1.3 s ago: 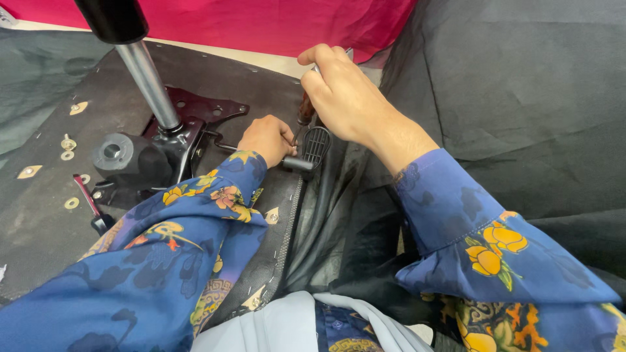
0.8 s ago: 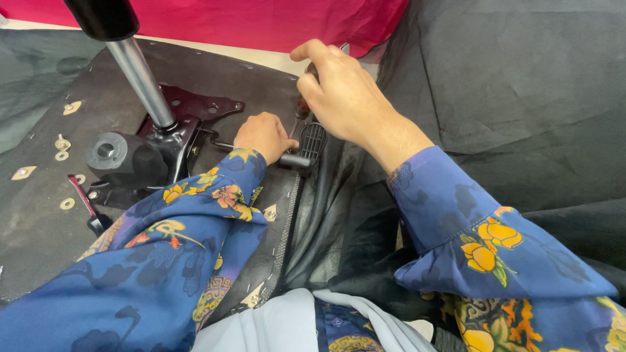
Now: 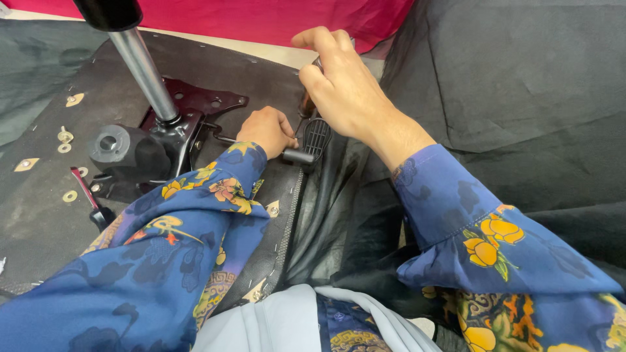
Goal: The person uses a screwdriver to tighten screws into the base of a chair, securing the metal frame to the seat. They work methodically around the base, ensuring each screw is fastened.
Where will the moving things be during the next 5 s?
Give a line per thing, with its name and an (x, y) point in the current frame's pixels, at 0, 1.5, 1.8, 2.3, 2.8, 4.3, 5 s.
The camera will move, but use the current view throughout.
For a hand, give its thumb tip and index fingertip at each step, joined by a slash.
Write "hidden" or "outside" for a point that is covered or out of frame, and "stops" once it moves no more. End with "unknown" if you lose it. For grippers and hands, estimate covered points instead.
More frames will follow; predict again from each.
right hand: (305, 62)/(298, 37) (307, 64)/(299, 59) (309, 57)/(299, 37) (311, 61)/(307, 52) (308, 54)/(302, 41) (300, 57)/(291, 40) (295, 65)/(288, 33)

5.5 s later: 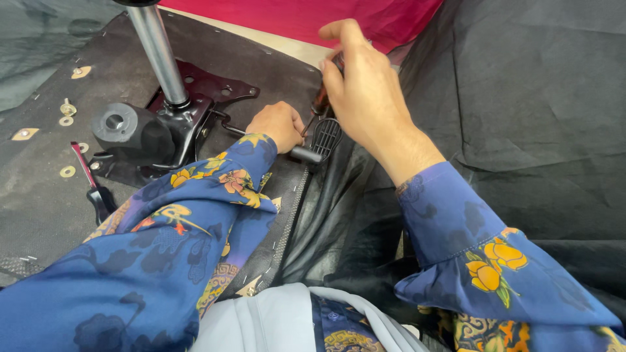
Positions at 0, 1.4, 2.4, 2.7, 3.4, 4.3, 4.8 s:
red and black screwdriver with silver cap: (322, 99) (327, 90) (319, 90) (327, 94) (322, 85) (329, 90) (327, 85)
left hand: (300, 143)/(301, 136) (304, 141)/(302, 132) (304, 140)/(307, 134) (310, 139)/(306, 132) stops
right hand: (328, 64)/(326, 34) (340, 59)/(338, 43) (323, 55)/(320, 38) (322, 57)/(349, 55) (333, 56)/(325, 35) (328, 62)/(342, 46) (324, 51)/(348, 48)

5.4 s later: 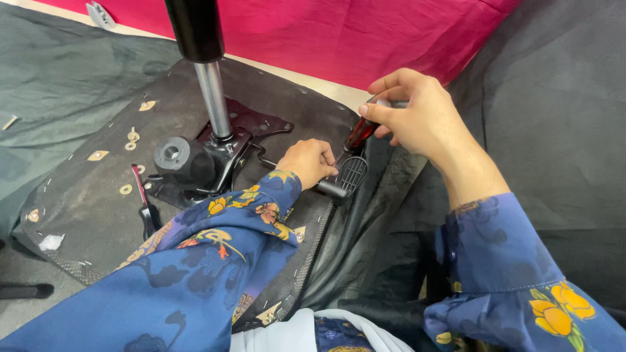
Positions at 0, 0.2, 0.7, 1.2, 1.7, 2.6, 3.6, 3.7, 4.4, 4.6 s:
left hand: (334, 173)/(328, 165) (334, 172)/(330, 165) (330, 171)/(332, 166) (317, 163)/(324, 156) (318, 166)/(313, 173) (314, 172)/(317, 179) (314, 164)/(323, 167) (314, 164)/(323, 167) (315, 166)/(326, 166) (315, 170)/(327, 169)
right hand: (366, 110)/(373, 97) (369, 108)/(371, 95) (370, 100)/(374, 89) (368, 90)/(361, 91) (364, 92)/(361, 96) (358, 102)/(373, 98) (351, 98)/(362, 100) (358, 93)/(364, 96) (357, 100)/(368, 102) (373, 88)/(360, 88)

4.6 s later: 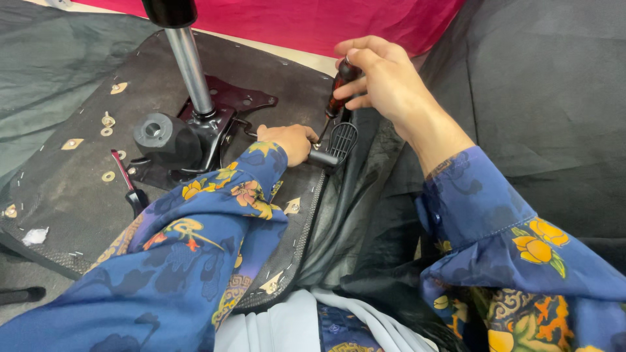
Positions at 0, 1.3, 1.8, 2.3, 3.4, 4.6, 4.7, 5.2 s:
red and black screwdriver with silver cap: (336, 98) (335, 96) (336, 101) (337, 104) (339, 105) (326, 105) (330, 104) (333, 105)
right hand: (352, 50)/(338, 51) (353, 53)/(341, 47) (345, 54)/(338, 61) (336, 61)/(351, 64) (342, 72)/(355, 62) (324, 75)/(349, 68) (329, 75)/(345, 62) (332, 75)/(356, 70)

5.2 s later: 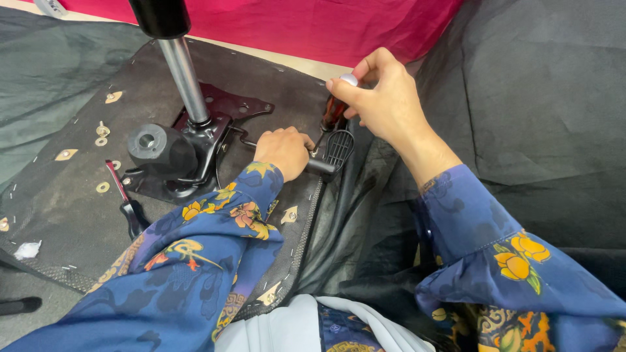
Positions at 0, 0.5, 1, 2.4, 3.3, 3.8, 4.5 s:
right hand: (333, 82)/(356, 77) (336, 77)/(349, 71) (353, 68)/(346, 55) (349, 67)/(336, 60) (330, 81)/(348, 80) (350, 68)/(336, 60) (344, 70)/(336, 67)

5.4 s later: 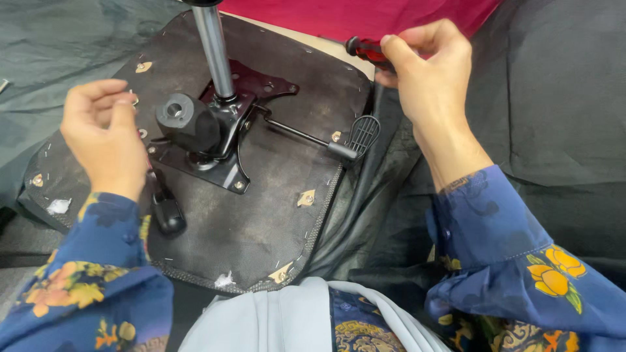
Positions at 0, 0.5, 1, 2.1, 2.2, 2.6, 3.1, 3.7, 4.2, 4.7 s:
red and black screwdriver with silver cap: (366, 49) (335, 95) (333, 101) (341, 64) (342, 64) (340, 63) (335, 72) stops
metal screw with washer: (133, 98) (125, 96) hidden hidden hidden hidden (282, 55) (285, 65) (287, 72) hidden
left hand: (123, 106)/(118, 91) (126, 105)/(119, 84) (112, 98)/(111, 92) (290, 94)/(277, 64) (288, 89)/(274, 62) (287, 89)/(271, 63) (296, 64)/(291, 59) (291, 69)/(294, 71) (285, 66)/(286, 70) (288, 67)/(289, 73)
right hand: (394, 41)/(405, 42) (324, 107)/(325, 98) (324, 115)/(324, 108) (337, 76)/(346, 57) (338, 79)/(348, 57) (336, 80)/(346, 55) (332, 85)/(340, 69) (332, 85)/(339, 71) stops

